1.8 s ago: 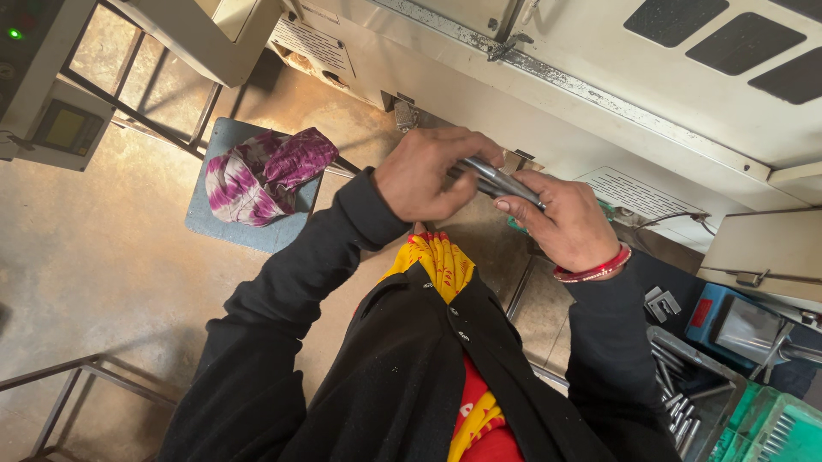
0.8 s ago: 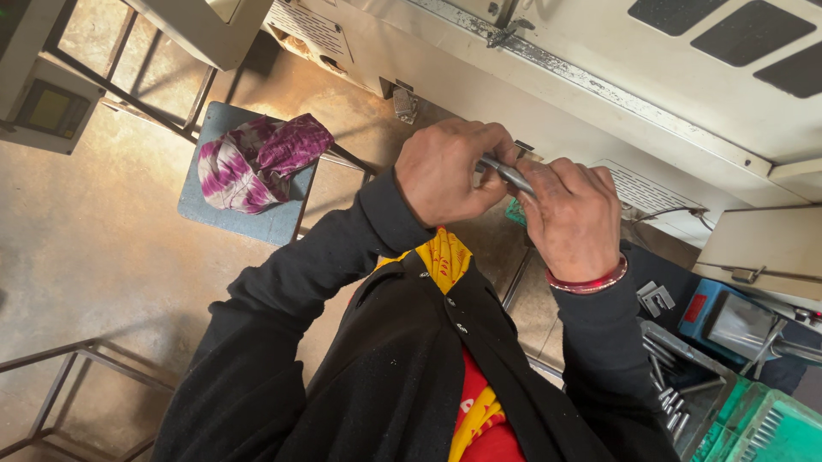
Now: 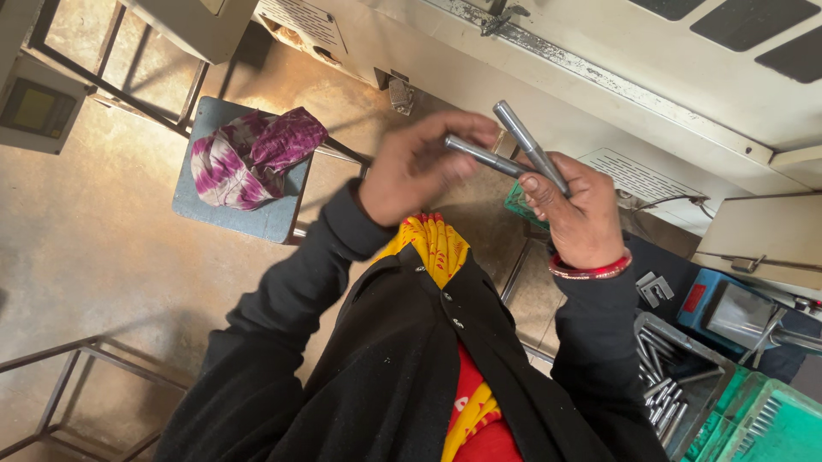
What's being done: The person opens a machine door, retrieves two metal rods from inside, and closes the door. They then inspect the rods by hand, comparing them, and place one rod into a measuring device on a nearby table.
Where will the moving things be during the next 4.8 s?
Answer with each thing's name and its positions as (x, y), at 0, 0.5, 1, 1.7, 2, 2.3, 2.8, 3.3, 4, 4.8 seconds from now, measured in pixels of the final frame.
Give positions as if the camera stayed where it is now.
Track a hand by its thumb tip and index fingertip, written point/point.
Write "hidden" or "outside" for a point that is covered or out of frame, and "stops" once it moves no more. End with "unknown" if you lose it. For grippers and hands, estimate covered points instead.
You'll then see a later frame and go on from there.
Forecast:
steel rod: (491, 158) (489, 159) (433, 137) (453, 175) (449, 169) (432, 150) (410, 136) (405, 138) (405, 141) (400, 123)
steel rod: (532, 149) (507, 170) (534, 155) (534, 163) (522, 158) (491, 134) (466, 104) (442, 100) (449, 104) (442, 85)
left hand: (469, 157)/(488, 124) (493, 163)/(520, 152) (436, 130)/(457, 136) (455, 162)/(470, 176) (455, 156)/(467, 172) (438, 134)/(451, 151) (417, 120)/(430, 138) (412, 122)/(424, 143) (414, 126)/(424, 147) (407, 108)/(428, 112)
right hand: (523, 178)/(517, 169) (515, 176)/(487, 166) (528, 161)/(514, 143) (545, 165)/(525, 182) (542, 138)/(497, 168) (503, 126)/(465, 126) (475, 107)/(459, 125) (460, 76)/(413, 97) (458, 104)/(438, 121) (446, 81)/(433, 71)

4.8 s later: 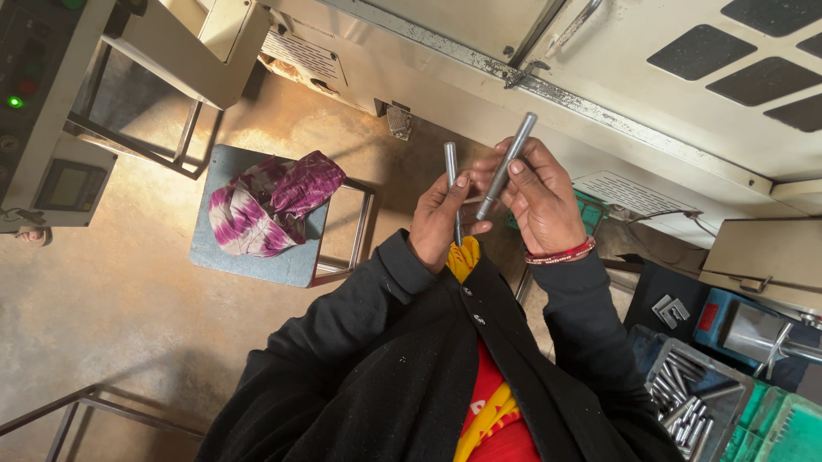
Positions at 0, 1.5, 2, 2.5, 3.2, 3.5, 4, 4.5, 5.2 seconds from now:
steel rod: (455, 193) (454, 192) (451, 195) (455, 196) (452, 188) (449, 181) (470, 173) (496, 196) (551, 212)
steel rod: (506, 166) (507, 177) (508, 175) (511, 180) (511, 169) (510, 161) (530, 191) (654, 272) (778, 354)
left hand: (462, 179)/(480, 180) (478, 196)/(484, 181) (475, 196)/(482, 179) (480, 199)/(487, 185) (479, 189)/(487, 179) (467, 165)/(488, 165) (470, 149)/(501, 145) (502, 174)/(516, 179) (562, 195)/(571, 204)
right hand: (512, 164)/(495, 152) (516, 182)/(522, 158) (510, 178)/(523, 154) (518, 187)/(527, 163) (518, 174)/(517, 158) (526, 163)/(515, 154) (516, 181)/(513, 171) (557, 255)/(557, 252) (771, 340)/(781, 344)

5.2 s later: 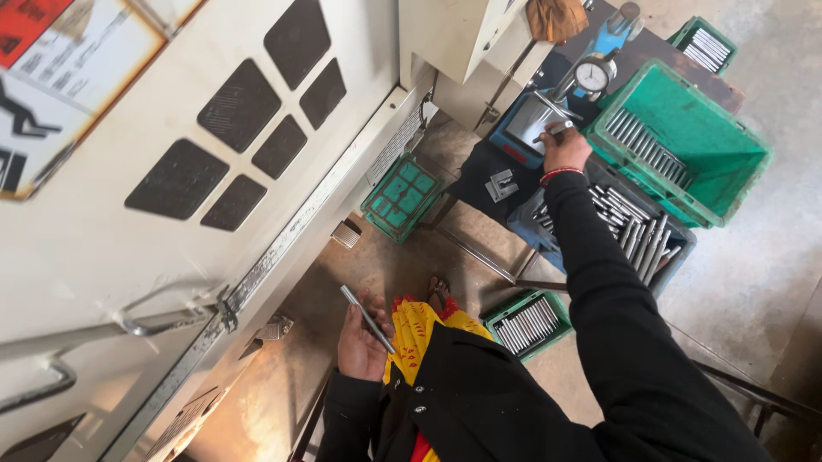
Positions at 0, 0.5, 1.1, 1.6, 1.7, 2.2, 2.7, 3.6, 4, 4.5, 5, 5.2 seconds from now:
steel rod: (367, 320) (387, 295) (384, 312) (384, 316) (383, 314) (382, 312) (384, 307) (390, 304) (390, 295) (390, 292) (393, 289) (397, 290)
steel rod: (555, 131) (548, 131) (549, 133) (556, 118) (556, 117) (558, 113) (548, 121) (551, 132) (547, 133) (554, 121) (557, 110) (557, 110)
left hand: (353, 306)/(365, 294) (372, 281)/(384, 270) (372, 297)/(386, 287) (371, 301)/(385, 291) (371, 300)/(384, 290) (370, 297)/(383, 287) (371, 293)/(385, 282) (380, 289)/(392, 279) (381, 281)/(393, 270) (381, 278)/(392, 267) stops
right hand: (541, 132)/(546, 125) (528, 134)/(536, 129) (531, 136)/(541, 133) (537, 126)/(545, 122) (538, 124)/(546, 121) (539, 117)/(547, 115) (528, 124)/(538, 131) (539, 129)/(543, 128) (531, 132)/(541, 127) (536, 122)/(547, 117) (541, 112)/(551, 109) (541, 111)/(552, 109)

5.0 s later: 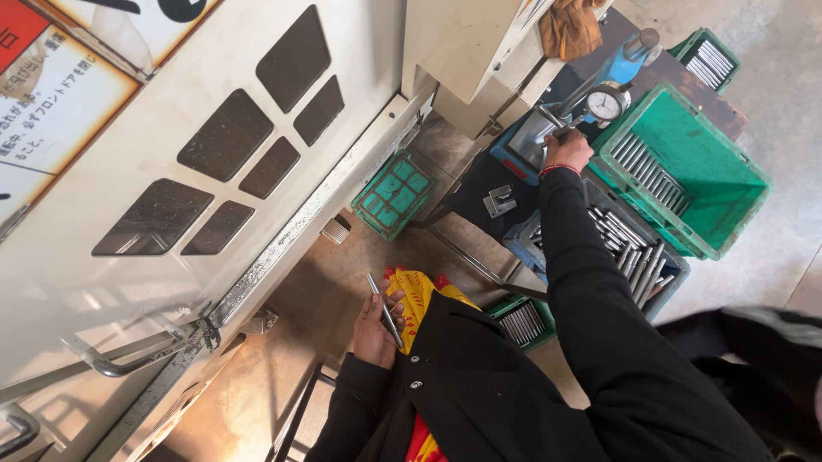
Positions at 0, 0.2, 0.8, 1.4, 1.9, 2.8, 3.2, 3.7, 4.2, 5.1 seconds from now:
steel rod: (384, 309) (388, 310) (385, 313) (383, 312) (376, 280) (263, 261) (257, 267) stops
steel rod: (563, 131) (563, 130) (563, 131) (563, 130) (539, 153) (498, 191) (563, 143) (552, 153) (561, 139) (563, 137)
left hand: (375, 297)/(386, 284) (377, 295)/(388, 282) (374, 298)/(386, 285) (372, 298)/(385, 285) (364, 271)/(372, 262) (275, 258)/(272, 242) (263, 262)/(263, 251) stops
right hand: (546, 131)/(557, 129) (546, 130)/(557, 128) (546, 131)/(555, 132) (546, 130)/(553, 131) (448, 241)/(452, 235) (487, 209)/(484, 206) (546, 149)/(549, 145) (537, 156)/(545, 150) (544, 144)/(552, 139) (544, 138)/(555, 131)

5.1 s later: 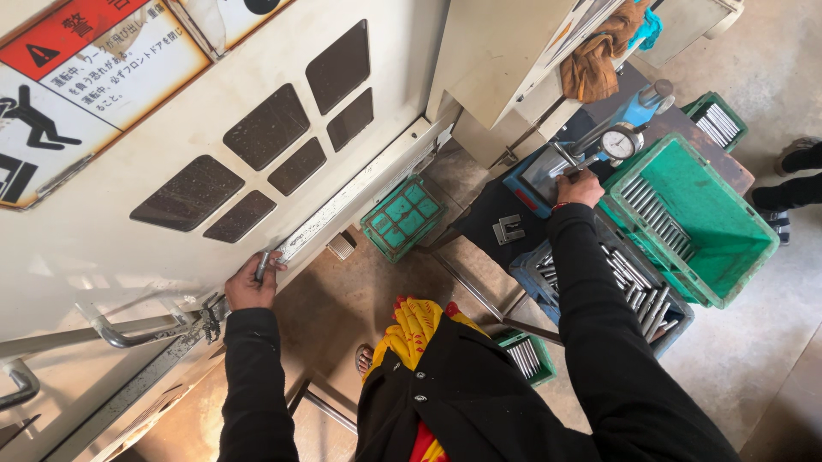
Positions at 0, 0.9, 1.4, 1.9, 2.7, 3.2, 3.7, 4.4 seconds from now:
steel rod: (262, 267) (267, 266) (341, 325) (404, 310) (495, 215) (502, 207) (501, 201) (370, 238)
steel rod: (575, 173) (482, 222) (383, 308) (412, 307) (499, 211) (507, 202) (506, 198) (380, 232)
small U-shaped metal gauge: (510, 223) (510, 223) (510, 223) (510, 223) hidden hidden hidden (345, 278)
left hand: (270, 261)/(278, 253) (277, 263)/(278, 255) (330, 302)/(343, 296) (380, 335)/(387, 319) (444, 279)/(447, 271) (504, 240)/(511, 227) (489, 245)/(494, 232) (341, 284)/(335, 254)
right hand: (557, 172)/(567, 168) (471, 215)/(464, 228) (381, 314)/(379, 311) (401, 321)/(400, 310) (499, 228)/(510, 212) (503, 217)/(518, 206) (493, 209)/(507, 202) (370, 256)/(369, 259)

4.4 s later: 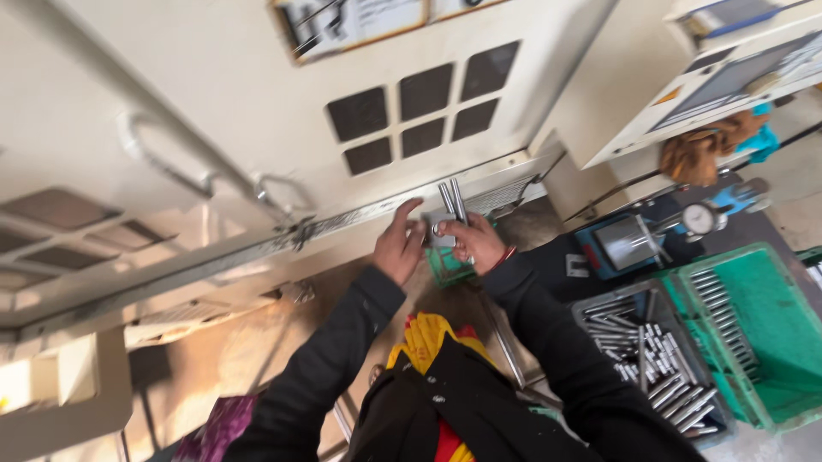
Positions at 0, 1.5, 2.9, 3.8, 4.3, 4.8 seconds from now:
steel rod: (451, 213) (374, 279) (381, 104) (372, 267) (337, 271) (349, 280)
steel rod: (461, 212) (401, 270) (382, 167) (388, 269) (367, 265) (366, 277)
small U-shaped metal gauge: (421, 232) (377, 276) (369, 280) (336, 276) (336, 273) (345, 286)
left hand: (416, 236)/(421, 211) (367, 248)/(381, 260) (365, 260)/(373, 262) (330, 242)/(341, 254) (327, 253)/(337, 260) (337, 250)/(354, 266)
right hand: (445, 227)/(443, 230) (385, 282)/(384, 280) (415, 129)/(401, 98) (378, 253)/(362, 260) (352, 275)/(349, 271) (347, 298)/(359, 294)

